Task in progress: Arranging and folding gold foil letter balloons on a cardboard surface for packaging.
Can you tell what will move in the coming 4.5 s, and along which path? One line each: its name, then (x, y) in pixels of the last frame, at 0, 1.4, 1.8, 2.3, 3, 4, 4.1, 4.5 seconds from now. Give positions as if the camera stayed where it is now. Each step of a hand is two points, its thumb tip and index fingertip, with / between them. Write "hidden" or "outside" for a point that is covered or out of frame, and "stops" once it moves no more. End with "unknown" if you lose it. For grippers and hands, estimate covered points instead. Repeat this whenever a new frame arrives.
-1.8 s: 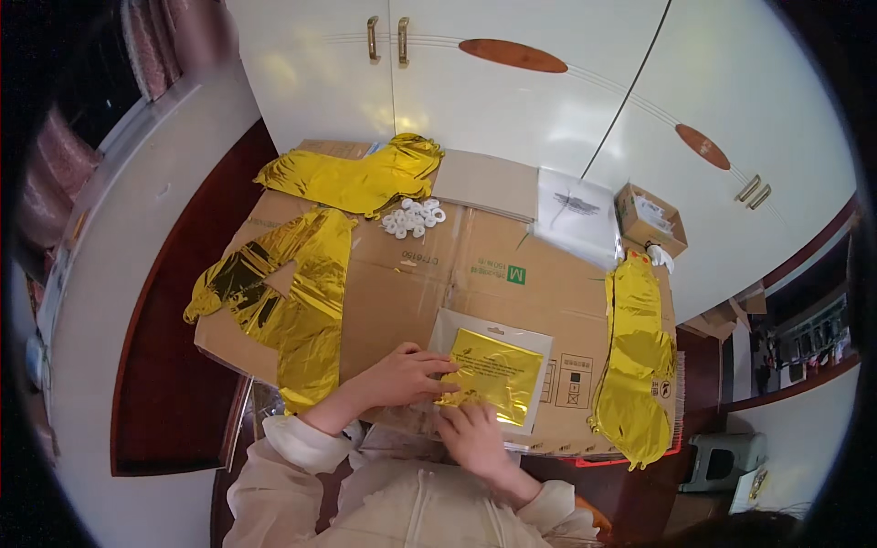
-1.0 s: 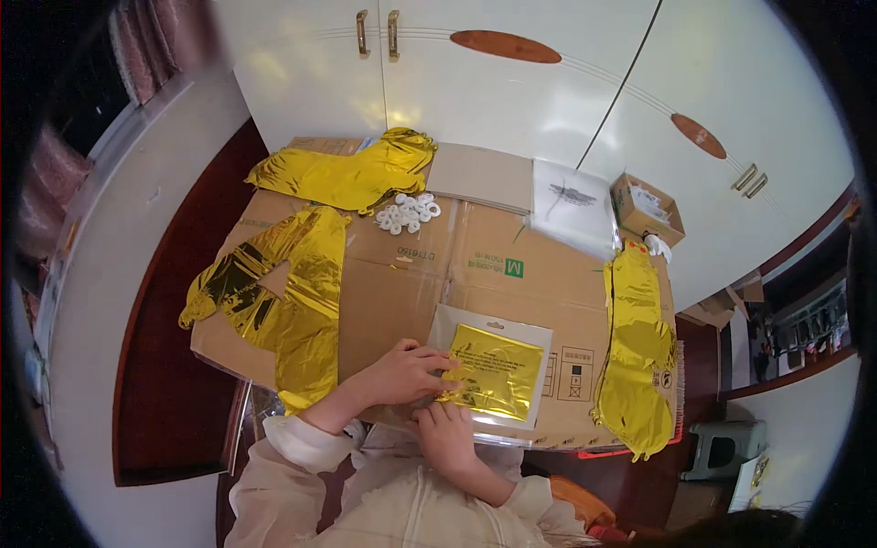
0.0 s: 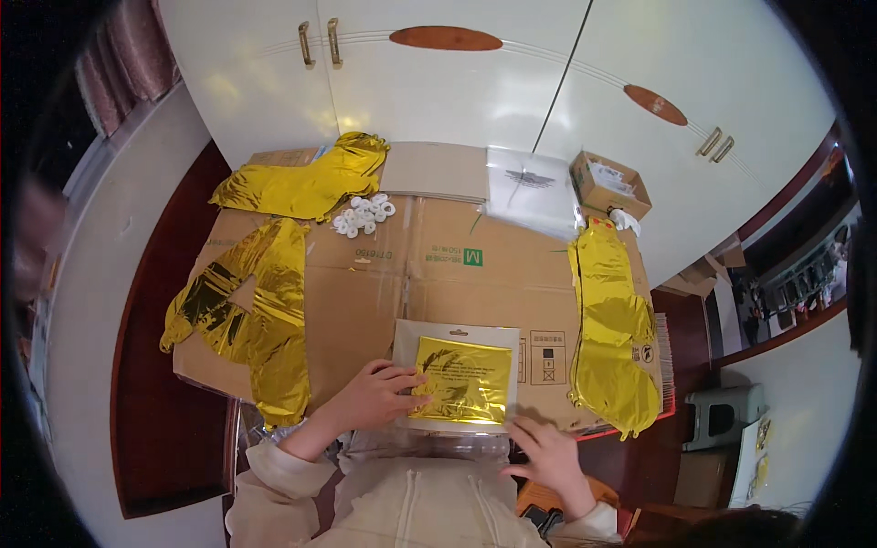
left hand: (406, 408)/(430, 400) (403, 424)/(391, 426) (403, 416)/(395, 418) (396, 412)/(385, 395) (413, 403)/(396, 393) (417, 396)/(408, 362) (423, 386)/(415, 351) (425, 365)/(418, 331)
right hand: (510, 459)/(520, 428) (496, 431)/(504, 432) (507, 433)/(505, 418) (508, 449)/(499, 421) (513, 421)/(527, 398) (507, 400)/(513, 380) (509, 393)/(514, 375) (504, 366)/(521, 340)

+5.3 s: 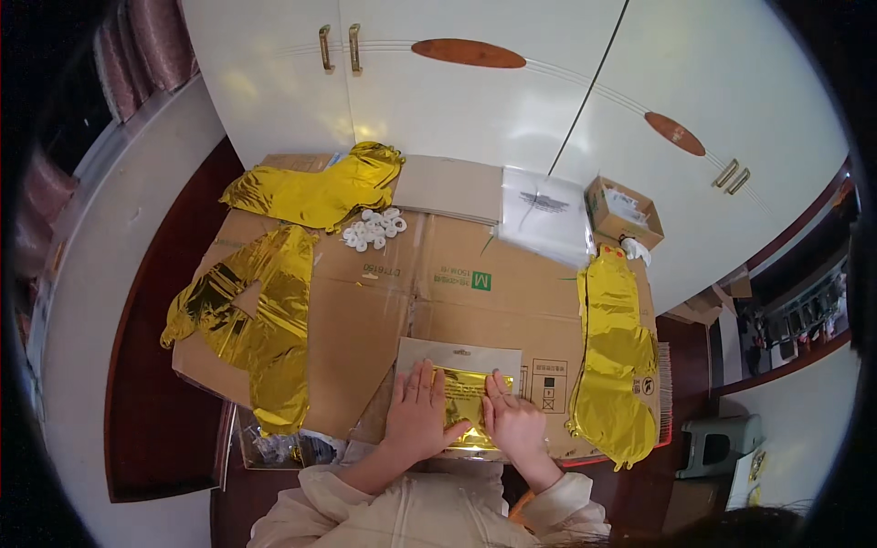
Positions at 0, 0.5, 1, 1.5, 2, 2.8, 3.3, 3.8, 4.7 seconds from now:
clear packet with folded gold foil and backing card: (459, 399) (461, 395) (455, 393) (477, 382) (538, 456) (598, 477) (635, 440) (630, 434) hidden
left hand: (467, 425)/(436, 376) (452, 410)/(432, 362) (416, 361)/(406, 331) (419, 371)/(419, 358) (513, 412)/(528, 403) (549, 520)/(571, 510) (499, 491)/(515, 471) (509, 478)/(525, 452) (503, 517)/(515, 480)
right hand: (487, 400)/(492, 381) (502, 391)/(511, 370) (491, 425)/(524, 395) (535, 403)/(535, 387) (604, 451)/(594, 443) (600, 490)/(611, 482) (660, 432)/(668, 433) (643, 432)/(642, 433) (528, 485)/(519, 497)

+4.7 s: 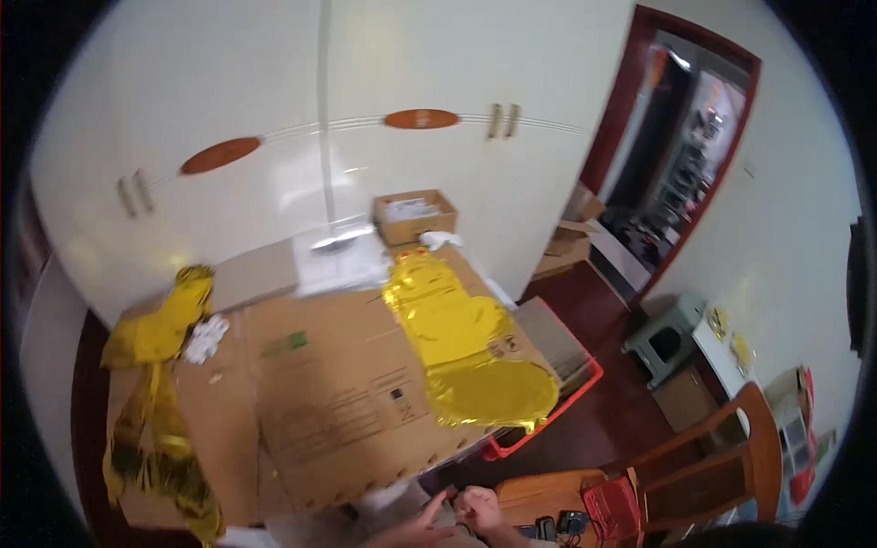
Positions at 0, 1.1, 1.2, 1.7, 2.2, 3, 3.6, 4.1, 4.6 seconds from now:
gold foil letter A balloon: (151, 426) (151, 426) (151, 426) (151, 426) (153, 426) (142, 415) (137, 438) (136, 447) (122, 462)
left hand: (460, 533)/(453, 495) (201, 545)/(185, 540) (192, 543)/(184, 537) outside (197, 512)/(194, 504) (88, 461)/(92, 463) (78, 457)/(79, 459) (146, 414)/(141, 413) (93, 445)/(92, 452)
right hand: (462, 494)/(465, 508) outside outside (238, 515)/(228, 512) (214, 505)/(211, 491) (170, 418)/(163, 394) (177, 422)/(172, 392) (174, 426)/(168, 396) unknown

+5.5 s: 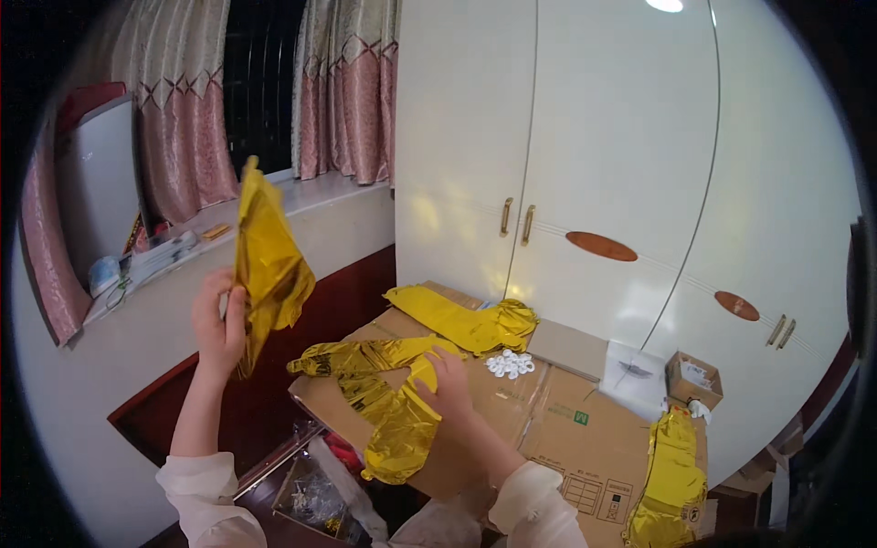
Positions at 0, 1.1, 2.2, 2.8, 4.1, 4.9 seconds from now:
gold foil letter A balloon: (267, 267) (553, 439) (515, 451) stops
left hand: (235, 289)/(234, 283) (543, 466)/(552, 432) (465, 337)/(468, 334) (465, 340)/(466, 339) (463, 338)/(463, 337) (455, 318)/(451, 318)
right hand: (416, 382)/(430, 349) (610, 483)/(607, 488) (478, 357)/(482, 349) (478, 346)/(480, 342) (469, 340)/(471, 329) (476, 350)/(491, 329)

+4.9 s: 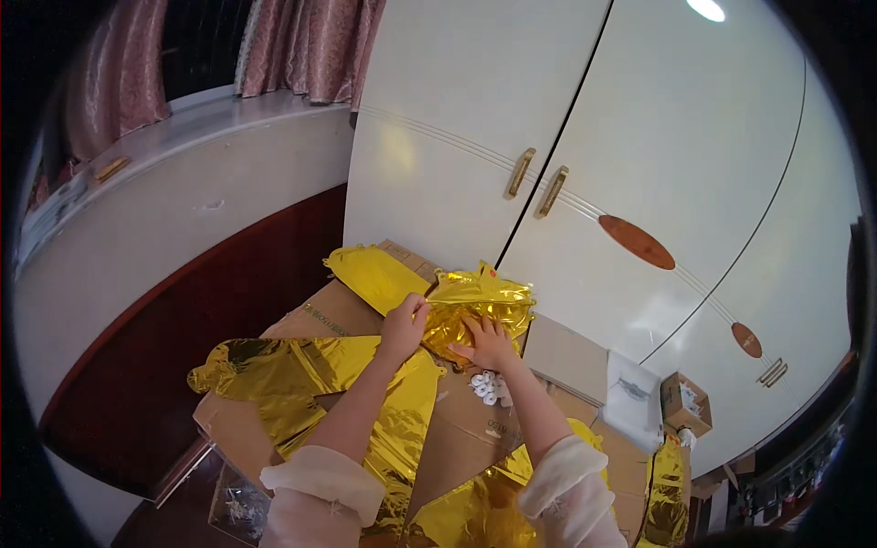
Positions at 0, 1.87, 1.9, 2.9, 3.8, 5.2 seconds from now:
gold foil letter Y balloon: (452, 301) (432, 496) (430, 494) (415, 517) (425, 508) (425, 508)
gold foil letter B balloon: (667, 490) (667, 490) (667, 490) (667, 490) (650, 525) (798, 479)
left hand: (427, 306)/(421, 305) (343, 509)/(367, 497) (334, 516)/(357, 502) (382, 517)/(402, 515) (629, 544)/(622, 539) (627, 507)/(642, 483)
right hand: (449, 347)/(468, 316) (513, 507)/(522, 472) (507, 518)/(505, 488) outside (667, 545)/outside unknown

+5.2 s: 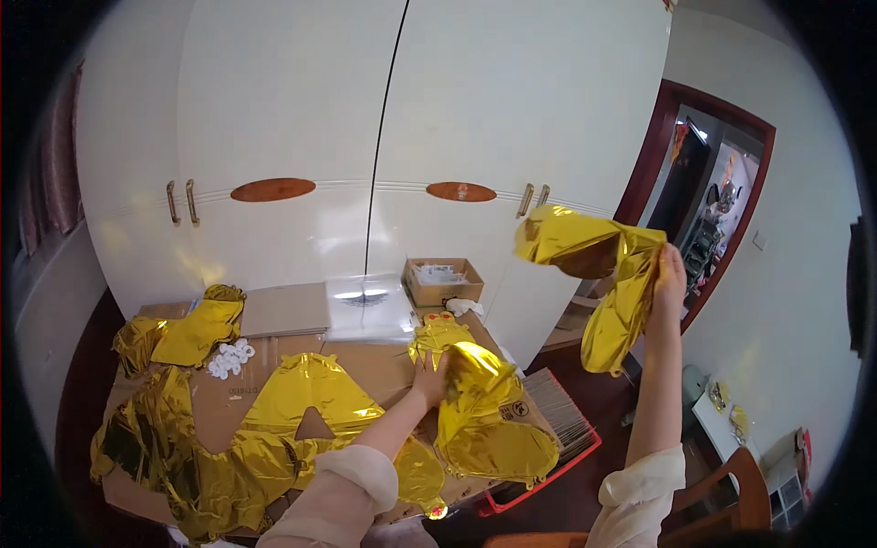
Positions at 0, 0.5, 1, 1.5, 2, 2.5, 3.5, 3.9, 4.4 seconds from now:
gold foil letter Y balloon: (217, 471) (217, 471) (217, 471) (217, 471) (217, 471) (217, 471) (209, 476) (205, 484) (178, 475)
gold foil letter B balloon: (614, 274) (604, 336) (453, 440) (373, 520) (336, 547) (304, 428) (330, 445) stops
left hand: (451, 396)/(452, 368) (472, 419)/(489, 408) (390, 432)/(377, 435) (328, 456)/(342, 463) (360, 501)/(361, 510) (266, 428)/(276, 421) (245, 534)/(222, 480) (222, 542)/(224, 521) (152, 508)/(151, 490)
right hand: (666, 244)/(653, 248) (682, 290)/(668, 299) (493, 428)/(496, 418) (310, 477)/(307, 460) outside (315, 525)/(297, 514) (348, 495)/(337, 473) (357, 492)/(346, 472) (378, 513)/(369, 482)

